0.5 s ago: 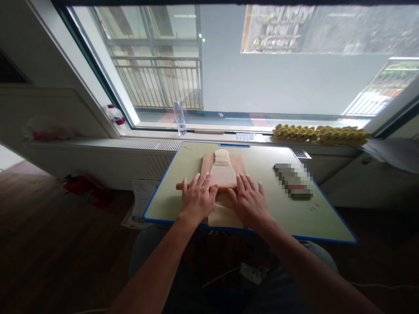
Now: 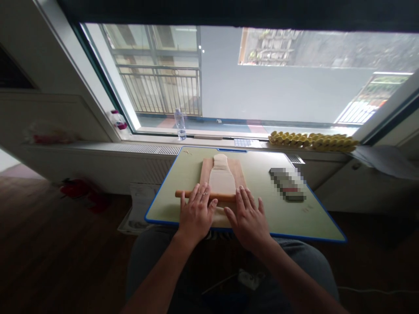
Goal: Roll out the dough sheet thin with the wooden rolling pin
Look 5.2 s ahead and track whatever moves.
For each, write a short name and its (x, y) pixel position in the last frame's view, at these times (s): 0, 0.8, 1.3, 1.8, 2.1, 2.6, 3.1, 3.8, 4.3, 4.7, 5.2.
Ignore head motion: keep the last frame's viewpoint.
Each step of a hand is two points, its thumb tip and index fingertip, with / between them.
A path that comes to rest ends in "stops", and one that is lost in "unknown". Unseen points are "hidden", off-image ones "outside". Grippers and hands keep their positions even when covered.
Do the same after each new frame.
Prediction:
wooden rolling pin: (215, 197) (215, 177) (215, 177) (216, 191) (217, 202) (217, 188) (217, 175) (217, 190) (214, 195) (262, 185) (267, 193)
left hand: (215, 200)/(212, 186) (218, 163)/(213, 158) (218, 163)/(212, 157) (217, 188)/(213, 178) (215, 209)/(212, 192) (216, 180)/(214, 171) (219, 163)/(214, 157) (215, 205)/(214, 189) (206, 213)/(204, 197) (209, 228)/(217, 212) (212, 216)/(215, 217)
right hand: (228, 207)/(235, 190) (220, 165)/(231, 161) (223, 166)/(230, 160) (228, 191)/(234, 179) (228, 220)/(235, 200) (224, 185)/(234, 174) (222, 166)/(232, 160) (227, 211)/(231, 192) (224, 198)/(225, 196) (264, 190)/(268, 193) (263, 196)/(267, 190)

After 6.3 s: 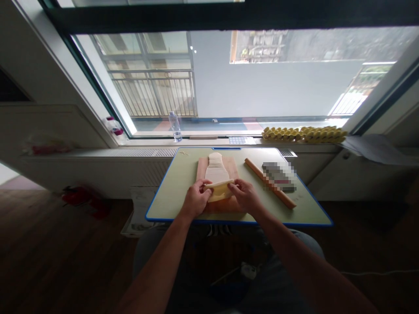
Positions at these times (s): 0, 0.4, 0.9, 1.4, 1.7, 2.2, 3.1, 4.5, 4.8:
pale dough sheet: (219, 181) (218, 182) (219, 181) (218, 182) (218, 182) (217, 178) (217, 171) (216, 162) (216, 161)
left hand: (215, 190)/(212, 184) (214, 195)/(214, 190) (210, 190)/(212, 184) (209, 202)/(211, 195) (209, 212)/(213, 202) (209, 190)/(210, 190) (208, 162)/(207, 163) (206, 143)/(206, 145) (207, 141)/(206, 143)
right hand: (228, 184)/(228, 188) (228, 190)/(229, 193) (230, 191)/(229, 183) (230, 205)/(228, 197) (234, 203)/(226, 202) (228, 186)/(227, 186) (223, 162)/(223, 163) (222, 145)/(222, 146) (222, 143)/(222, 144)

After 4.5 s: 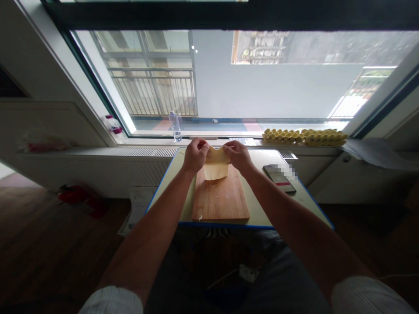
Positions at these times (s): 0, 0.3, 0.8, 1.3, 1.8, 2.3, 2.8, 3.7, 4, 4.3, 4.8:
pale dough sheet: (216, 164) (216, 163) (217, 161) (217, 157) (216, 154) (216, 147) (217, 182) (217, 182) (218, 185) (218, 183) (216, 181)
left hand: (207, 144)/(207, 146) (208, 142)/(207, 144) (208, 139)/(208, 140) (208, 136)/(208, 137) (208, 132)/(207, 133) (207, 123)/(207, 124) (211, 188)/(211, 189) (207, 188)/(210, 185) (211, 195)/(212, 189) (208, 191)/(210, 187) (209, 178)/(209, 175)
right hand: (223, 146)/(223, 148) (223, 144)/(224, 146) (223, 141)/(224, 143) (224, 139)/(224, 140) (223, 135)/(224, 137) (223, 126)/(223, 127) (227, 186)/(228, 187) (228, 191)/(225, 186) (230, 197)/(228, 189) (233, 195)/(228, 188) (219, 202)/(217, 194)

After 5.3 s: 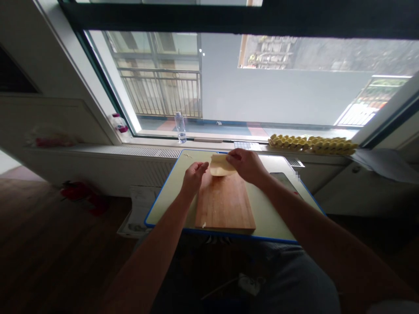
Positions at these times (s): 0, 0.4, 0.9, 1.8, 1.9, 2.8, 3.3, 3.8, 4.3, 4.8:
wooden rolling pin: (274, 193) (274, 193) (274, 193) (274, 193) (274, 193) (274, 193) (262, 187) stops
pale dough sheet: (221, 166) (229, 135) (236, 180) (225, 194) (224, 194) (227, 197) (229, 194) stops
left hand: (208, 162)/(208, 167) (227, 175)/(217, 158) (214, 181)/(212, 180) (221, 158)/(222, 155) (221, 159)/(222, 156) (231, 184)/(224, 170) (222, 187)/(220, 178) (218, 209)/(221, 209) (222, 198)/(222, 200) (227, 213)/(229, 196)
right hand: (229, 157)/(227, 159) (236, 107)/(237, 110) (262, 169)/(264, 166) (237, 210)/(235, 201) (233, 214)/(231, 201) (278, 199)/(279, 195) (265, 195)/(267, 189) (245, 211)/(241, 211) (245, 200)/(244, 205) (241, 211)/(239, 198)

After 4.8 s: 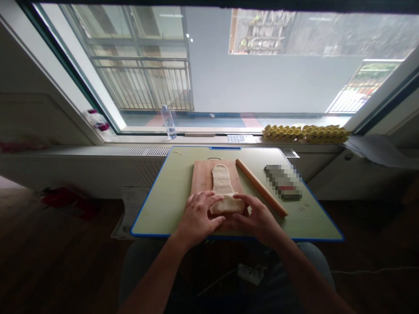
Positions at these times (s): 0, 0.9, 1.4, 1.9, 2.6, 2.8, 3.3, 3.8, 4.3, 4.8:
wooden rolling pin: (259, 185) (259, 185) (259, 185) (259, 185) (259, 185) (260, 187) (217, 191) (222, 192) (218, 186) (218, 189)
left hand: (221, 215)/(222, 196) (225, 206)/(226, 205) (223, 189)/(222, 192) (221, 203)/(224, 195) (213, 189)/(215, 188) (215, 172)/(217, 172) (207, 174)/(206, 170) (203, 185)/(205, 180) (206, 177)/(207, 167) (206, 182)/(207, 171)
right hand: (236, 212)/(233, 197) (236, 212)/(234, 198) (236, 198)/(235, 202) (239, 204)/(237, 196) (264, 196)/(267, 187) (265, 194)/(267, 189) (241, 191)/(236, 191) (240, 179)/(240, 181) (233, 172)/(235, 164) (236, 179)/(237, 171)

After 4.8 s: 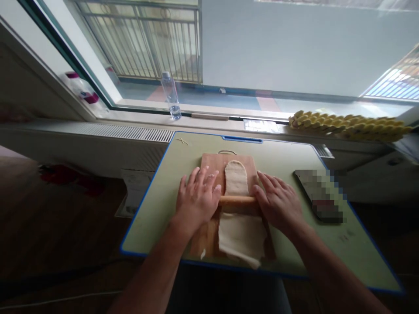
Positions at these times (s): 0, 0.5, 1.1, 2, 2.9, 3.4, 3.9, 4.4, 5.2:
wooden rolling pin: (234, 203) (235, 196) (233, 195) (233, 184) (234, 202) (233, 187) (232, 177) (233, 179) (234, 197)
pale dough sheet: (239, 214) (238, 209) (238, 205) (237, 202) (238, 208) (237, 203) (237, 203) (237, 202) (239, 205)
left hand: (218, 189)/(219, 174) (215, 174)/(214, 161) (217, 177)/(212, 163) (217, 160)/(214, 154) (220, 181)/(216, 172) (222, 166)/(217, 156) (223, 154)/(218, 148) (223, 158)/(218, 152) (223, 179)/(216, 167)
right hand: (257, 189)/(256, 175) (252, 177)/(256, 166) (252, 180)/(256, 167) (245, 162)/(251, 157) (251, 187)/(250, 175) (247, 167)/(250, 160) (243, 160)/(243, 152) (242, 158)/(250, 151) (248, 180)/(256, 169)

